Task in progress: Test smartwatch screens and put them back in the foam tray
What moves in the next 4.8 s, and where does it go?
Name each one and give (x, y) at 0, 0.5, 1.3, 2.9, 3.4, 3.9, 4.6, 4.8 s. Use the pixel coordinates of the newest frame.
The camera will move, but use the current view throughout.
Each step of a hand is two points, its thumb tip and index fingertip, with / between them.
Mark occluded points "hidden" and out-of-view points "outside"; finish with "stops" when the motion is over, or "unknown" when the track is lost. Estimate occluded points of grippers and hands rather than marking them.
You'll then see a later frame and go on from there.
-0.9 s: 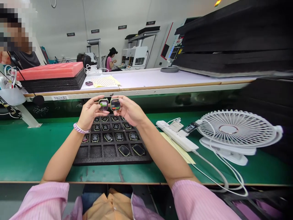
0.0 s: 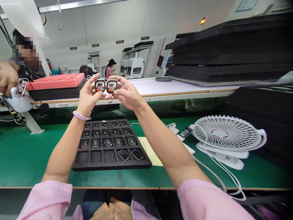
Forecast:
square green smartwatch: (100, 86) (99, 86) (103, 114) hidden (90, 107) (102, 115) stops
square green smartwatch: (112, 86) (111, 87) (111, 113) hidden (132, 106) (111, 116) stops
left hand: (103, 94)/(99, 74) (105, 94)/(98, 77) (107, 117)/(103, 107) unknown
right hand: (113, 93)/(109, 79) (111, 94)/(108, 80) (111, 118)/(108, 109) unknown

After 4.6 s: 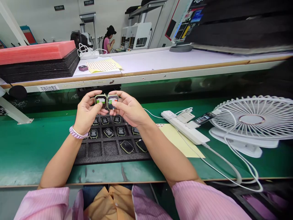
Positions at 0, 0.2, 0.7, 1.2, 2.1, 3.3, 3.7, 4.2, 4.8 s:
left hand: (105, 104)/(101, 92) (104, 105)/(101, 93) (107, 102)/(100, 95) (105, 104)/(100, 93) (107, 100)/(99, 96) (104, 107)/(100, 90) (102, 99)/(99, 95) (103, 105)/(99, 89) (101, 98)/(101, 93)
right hand: (110, 103)/(109, 95) (110, 106)/(109, 95) (109, 101)/(109, 96) (110, 104)/(108, 95) (112, 97)/(109, 94) (111, 104)/(110, 93) (113, 96)/(112, 95) (111, 105)/(111, 93) (114, 96)/(114, 95)

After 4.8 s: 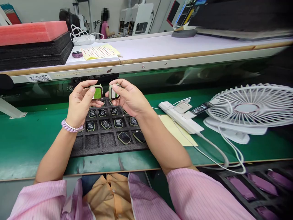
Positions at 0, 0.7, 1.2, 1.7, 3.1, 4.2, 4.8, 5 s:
square green smartwatch: (97, 92) (97, 88) (98, 90) (97, 90) (94, 88) (91, 92) (70, 132) (75, 143)
square green smartwatch: (114, 92) (113, 89) (115, 90) (115, 90) (110, 90) (112, 91) (89, 131) (89, 143)
left hand: (97, 88)/(96, 82) (102, 98)/(97, 76) (99, 98)/(98, 78) (100, 98)/(97, 78) (94, 92)/(93, 76) (101, 95)/(94, 83) (76, 137)/(71, 126) (76, 149)/(77, 138)
right hand: (110, 85)/(111, 85) (107, 99)/(110, 82) (109, 92)/(112, 83) (108, 97)/(111, 82) (110, 97)/(105, 80) (114, 87)/(107, 83) (90, 138)/(87, 126) (90, 149)/(87, 137)

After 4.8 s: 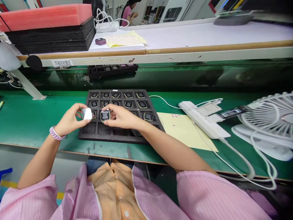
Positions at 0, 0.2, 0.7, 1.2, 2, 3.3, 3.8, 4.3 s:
square green smartwatch: (87, 114) (88, 127) (92, 127) stops
square green smartwatch: (105, 115) (102, 128) (105, 127) stops
square green smartwatch: (136, 132) (136, 132) (137, 130) (140, 125) (110, 72) stops
square green smartwatch: (153, 130) (153, 130) (153, 131) (152, 128) (129, 64) (129, 71) stops
left hand: (91, 120)/(87, 110) (89, 132)/(90, 123) (131, 130)/(128, 128) (144, 130)/(141, 126) (116, 75)/(113, 61) (118, 76)/(113, 62) (121, 75)/(115, 63) (122, 75)/(115, 62)
right hand: (104, 123)/(102, 112) (101, 134)/(99, 123) (152, 125)/(158, 130) (149, 128)/(149, 130) (130, 67)/(126, 60) (129, 73)/(124, 65) (129, 74)/(125, 65) (128, 71)/(124, 66)

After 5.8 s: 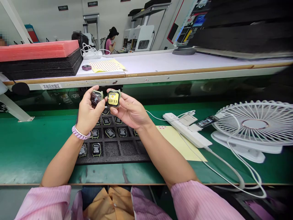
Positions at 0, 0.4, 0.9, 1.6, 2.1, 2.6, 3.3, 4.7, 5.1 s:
square green smartwatch: (97, 98) (96, 98) (99, 100) (102, 98) (103, 99) stops
left hand: (105, 100)/(99, 87) (105, 100)/(100, 87) (103, 91)/(100, 96) (103, 92)/(101, 88) (105, 103)/(102, 92) (108, 103)/(103, 93) (105, 97)/(105, 94) (107, 104)/(106, 93) (109, 103)/(105, 93)
right hand: (115, 98)/(107, 92) (115, 99)/(108, 91) (117, 92)/(114, 91) (116, 100)/(113, 90) (115, 99)/(113, 91) (114, 102)/(112, 91) (117, 95)/(114, 92) (114, 101)/(114, 92) (114, 99)/(113, 92)

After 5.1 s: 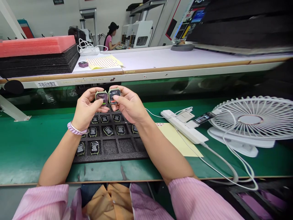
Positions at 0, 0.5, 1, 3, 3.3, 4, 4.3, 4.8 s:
square green smartwatch: (114, 96) (114, 95) (112, 91) (177, 132) (125, 86) (115, 94) stops
left hand: (106, 101)/(102, 90) (105, 100)/(102, 90) (105, 100)/(99, 84) (114, 114)/(110, 89) unknown
right hand: (111, 96)/(110, 89) (112, 100)/(110, 89) (112, 98)/(113, 83) (145, 151)/(155, 117) (129, 92)/(122, 80) (117, 100)/(113, 86) (116, 102)/(113, 87) (115, 103)/(112, 87)

